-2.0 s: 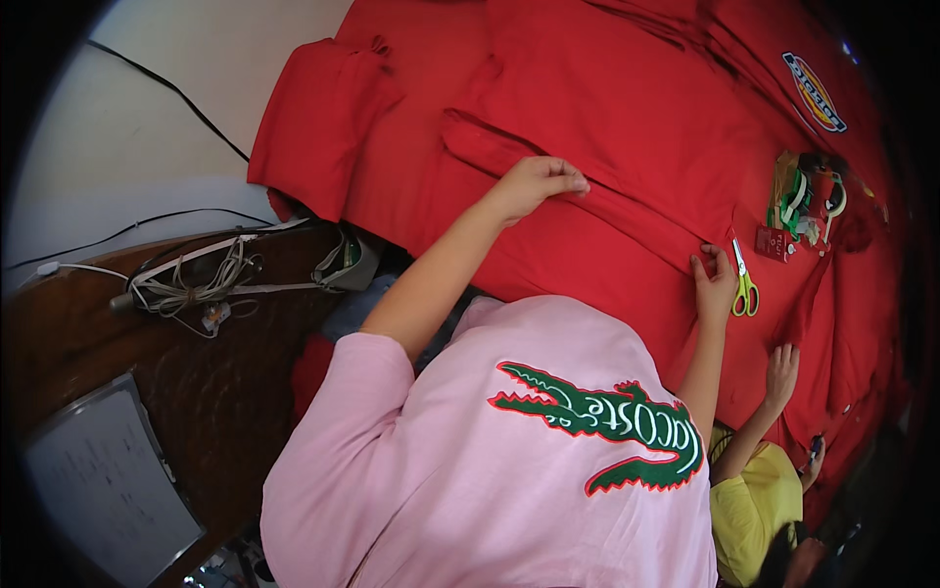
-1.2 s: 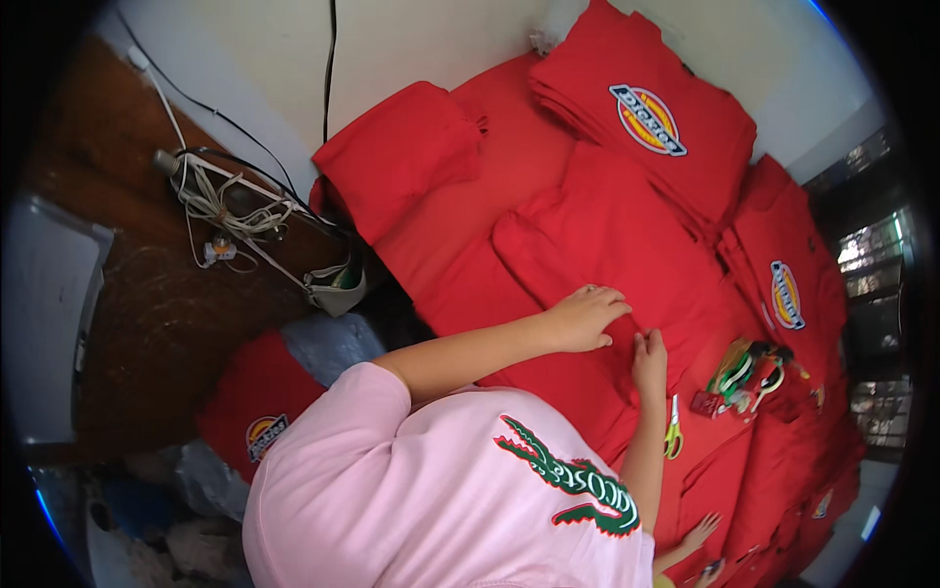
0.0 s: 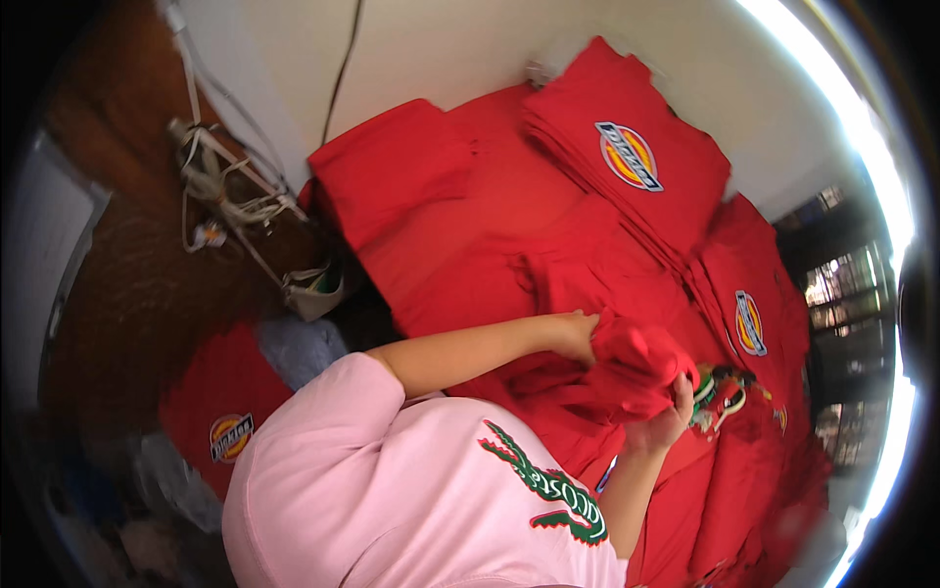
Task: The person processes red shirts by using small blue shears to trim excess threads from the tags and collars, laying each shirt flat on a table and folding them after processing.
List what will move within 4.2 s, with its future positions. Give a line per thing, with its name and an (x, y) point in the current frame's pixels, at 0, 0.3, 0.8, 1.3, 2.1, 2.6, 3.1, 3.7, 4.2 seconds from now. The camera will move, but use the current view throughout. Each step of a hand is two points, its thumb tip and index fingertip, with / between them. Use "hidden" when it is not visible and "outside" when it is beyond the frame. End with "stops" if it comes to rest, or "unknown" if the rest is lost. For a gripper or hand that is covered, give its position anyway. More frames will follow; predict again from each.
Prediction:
red Dickies sleeveless shirt: (617, 350) (652, 400) (657, 426) (559, 382) (475, 409) (474, 473) (471, 546) outside (467, 583)
left hand: (590, 364)/(596, 310) (573, 360)/(583, 337) (589, 377)/(590, 371) (587, 330)/(639, 368) (348, 401)/(358, 386) (391, 424)/(400, 416) (448, 435)/(449, 431) (500, 413)/(516, 413) outside
right hand: (683, 378)/(670, 347) (757, 461)/(751, 356) (732, 531)/(738, 422) (593, 404)/(594, 388) (478, 541)/(480, 538) (475, 585)/(478, 584) outside outside outside

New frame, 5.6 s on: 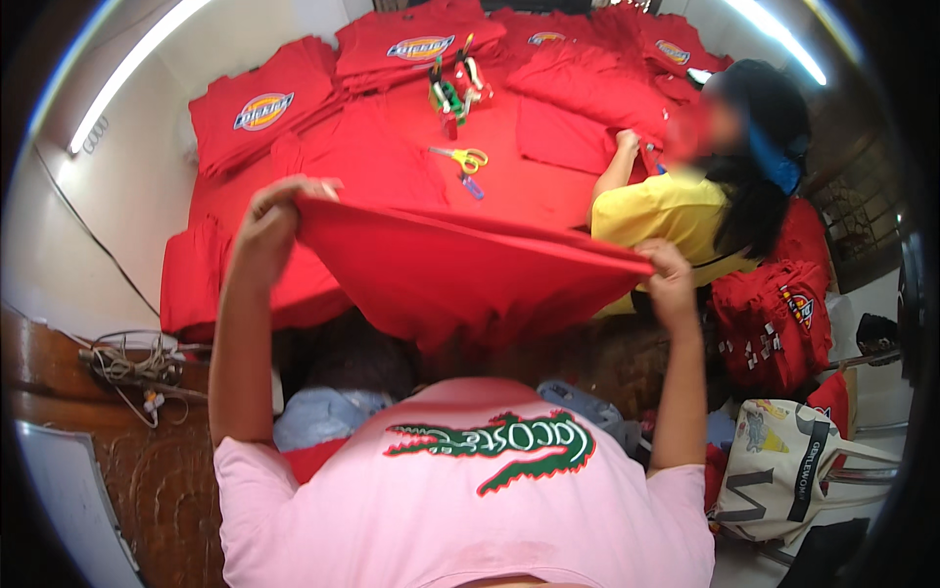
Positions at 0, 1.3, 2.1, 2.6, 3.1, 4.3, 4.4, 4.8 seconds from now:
red Dickies sleeveless shirt: (467, 276) (315, 152) (318, 193) (352, 230) (333, 211) (284, 181) stops
small blue thread shears: (472, 187) (472, 187) (472, 187) (472, 187) (472, 187) (401, 190) (378, 191) (349, 189)
left hand: (299, 214)/(321, 206) (128, 164)/(126, 157) (249, 326)/(236, 314) (285, 345)/(271, 332) (344, 276)/(370, 295) (305, 194)/(310, 191) stops
right hand: (641, 271)/(639, 268) outside (476, 236)/(484, 235) (475, 269)/(477, 261) (418, 249)/(418, 238) (409, 194)/(403, 190) (389, 194)/(379, 191) (349, 202)/(351, 203)

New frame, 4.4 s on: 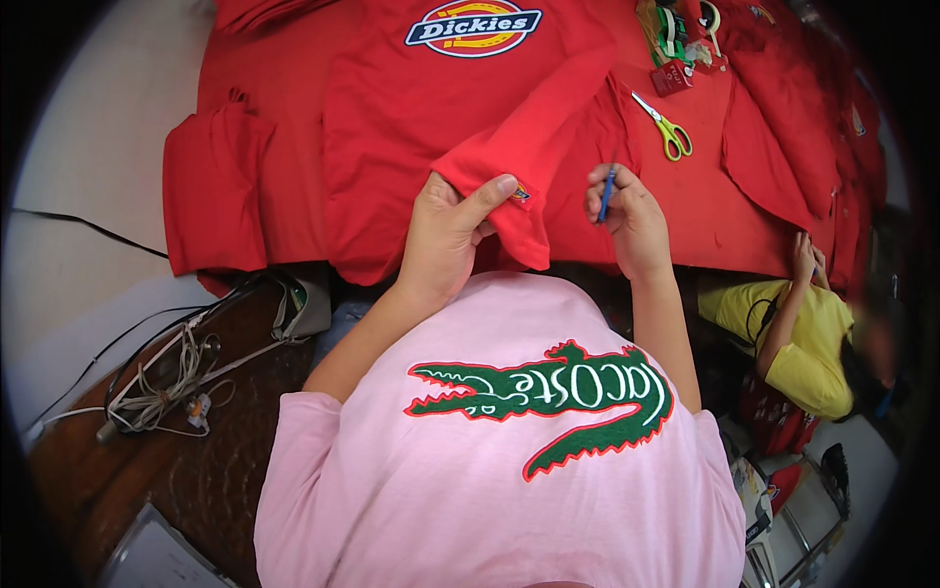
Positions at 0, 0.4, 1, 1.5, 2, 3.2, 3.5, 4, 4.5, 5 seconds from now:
red Dickies sleeveless shirt: (448, 118) (448, 120) (435, 124) (435, 122) (431, 125) (449, 116) (449, 112) (450, 110) (453, 110) (486, 116)
small blue thread shears: (607, 194) (593, 211) (547, 217) (544, 218) (555, 208) (561, 226) (561, 224) (565, 216) (560, 215) (588, 246)
left hand: (506, 174)/(507, 157) (510, 176)/(507, 161) (492, 178)/(489, 162) (491, 170)/(488, 152) (488, 171)/(489, 155) (521, 198)/(519, 184) (522, 198)/(523, 184) (515, 193)/(512, 179) (525, 201)/(519, 184) (561, 209)/(556, 189)
right hand: (614, 197)/(598, 181) (580, 224)/(574, 214) (533, 226)/(536, 220) (530, 229)/(536, 218) (539, 215)/(546, 207) (543, 234)/(556, 232) (540, 230)/(545, 229) (548, 217)/(546, 226) (542, 220)/(550, 222) (572, 249)/(590, 207)

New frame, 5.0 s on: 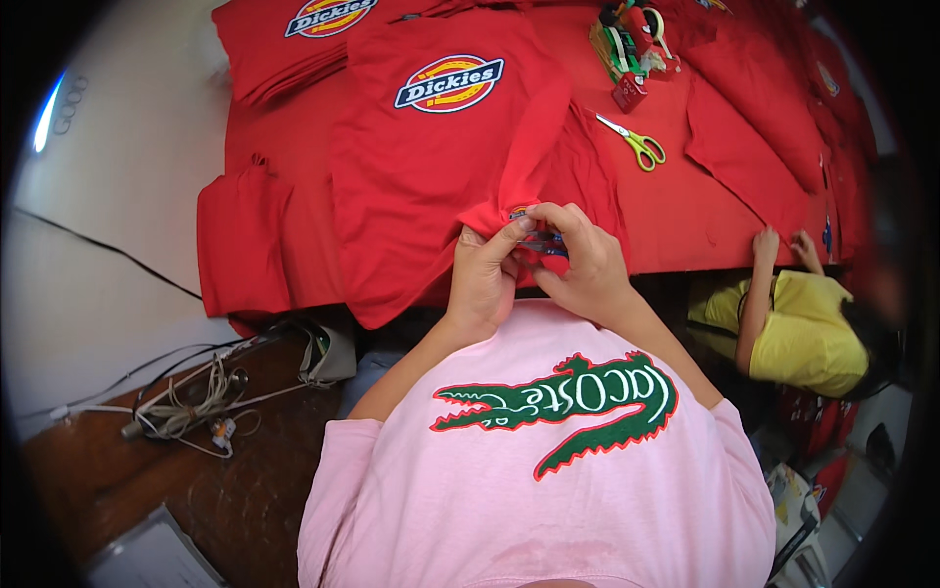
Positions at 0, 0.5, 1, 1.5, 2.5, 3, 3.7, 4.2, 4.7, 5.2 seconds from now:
red Dickies sleeveless shirt: (448, 154) (475, 172) (499, 187) (493, 183) (472, 223) (471, 232) (493, 236) (470, 226) (469, 211) (469, 215)
small blue thread shears: (542, 243) (641, 271) (639, 314) (631, 305) (674, 288) (676, 280) (648, 320) hidden hidden hidden
left hand: (521, 220)/(515, 204) (519, 220)/(531, 210) (588, 248)/(584, 232) (584, 245)/(577, 226) (318, 377)/(346, 321) (311, 390)/(344, 324) (410, 387)/(424, 398) (357, 248)/(346, 234) (358, 232)/(343, 234) (356, 231)/(353, 228)
right hand: (539, 254)/(543, 212) (614, 267)/(619, 241) (620, 301)/(619, 284) (616, 291)/(614, 280) (671, 289)/(668, 271) (677, 282)/(671, 264) (640, 329)/(640, 333) (526, 208)/(526, 213) (615, 159)/(611, 164) (598, 202)/(602, 187)

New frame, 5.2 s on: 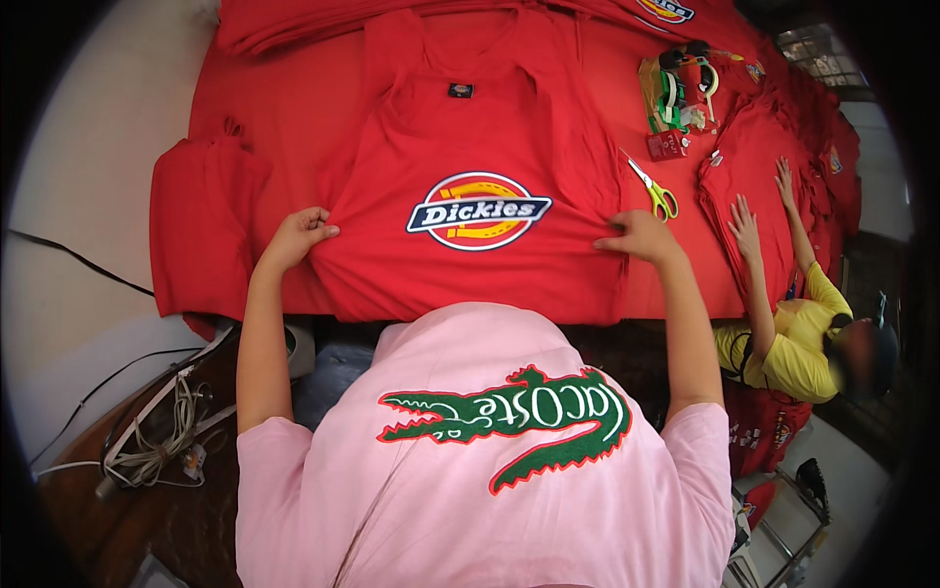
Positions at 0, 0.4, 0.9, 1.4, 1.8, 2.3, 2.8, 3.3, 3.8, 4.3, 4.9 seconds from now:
red Dickies sleeveless shirt: (473, 235) (477, 239) (486, 219) (474, 207) (474, 219) (475, 223) (499, 284) (488, 281) (492, 275) (499, 270) (497, 257)
small blue thread shears: hidden (641, 169) (628, 114) (611, 62) (611, 114) hidden hidden hidden (612, 189) (636, 166) (622, 162)
left hand: (339, 231)/(336, 227) (351, 204)/(351, 213) (418, 99)/(443, 117) (316, 68)/(334, 64) (336, 99)/(353, 112) (333, 259)/(326, 251) (305, 266)/(302, 287) (360, 271)/(350, 268) (372, 180)/(372, 179) (364, 120)/(411, 133) (397, 145)/(413, 149)
right hand: (606, 244)/(612, 228) (623, 166)/(615, 171) (591, 68)/(574, 70) (572, 61)/(576, 61) (593, 98)/(590, 103) (607, 217)/(621, 216) (657, 293)/(672, 298) (607, 305)/(615, 297) (587, 187)/(584, 188) (612, 155)/(611, 159) (591, 161)/(605, 171)

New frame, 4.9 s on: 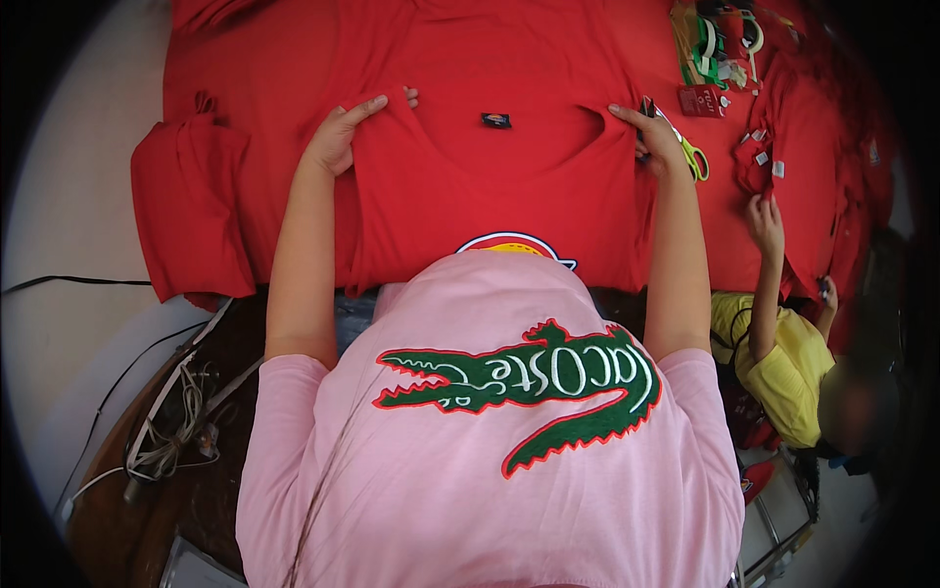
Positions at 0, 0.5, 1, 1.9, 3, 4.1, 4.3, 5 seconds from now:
small blue thread shears: (648, 112) (623, 128) (597, 146) (640, 121) (673, 190) stops
left hand: (382, 96)/(403, 97) (392, 195)/(389, 176) (449, 144)/(427, 105) (543, 86)/(545, 88) (393, 139)/(360, 109) (407, 179)/(385, 132) (406, 132)/(389, 89) (427, 191)/(406, 144)
right hand: (611, 107)/(628, 120) (623, 199)/(617, 169) (601, 139)/(596, 112) (621, 114)/(628, 112) (577, 116)/(600, 80) (602, 130)/(618, 99) (602, 113)/(618, 84) (501, 241)/(528, 193)

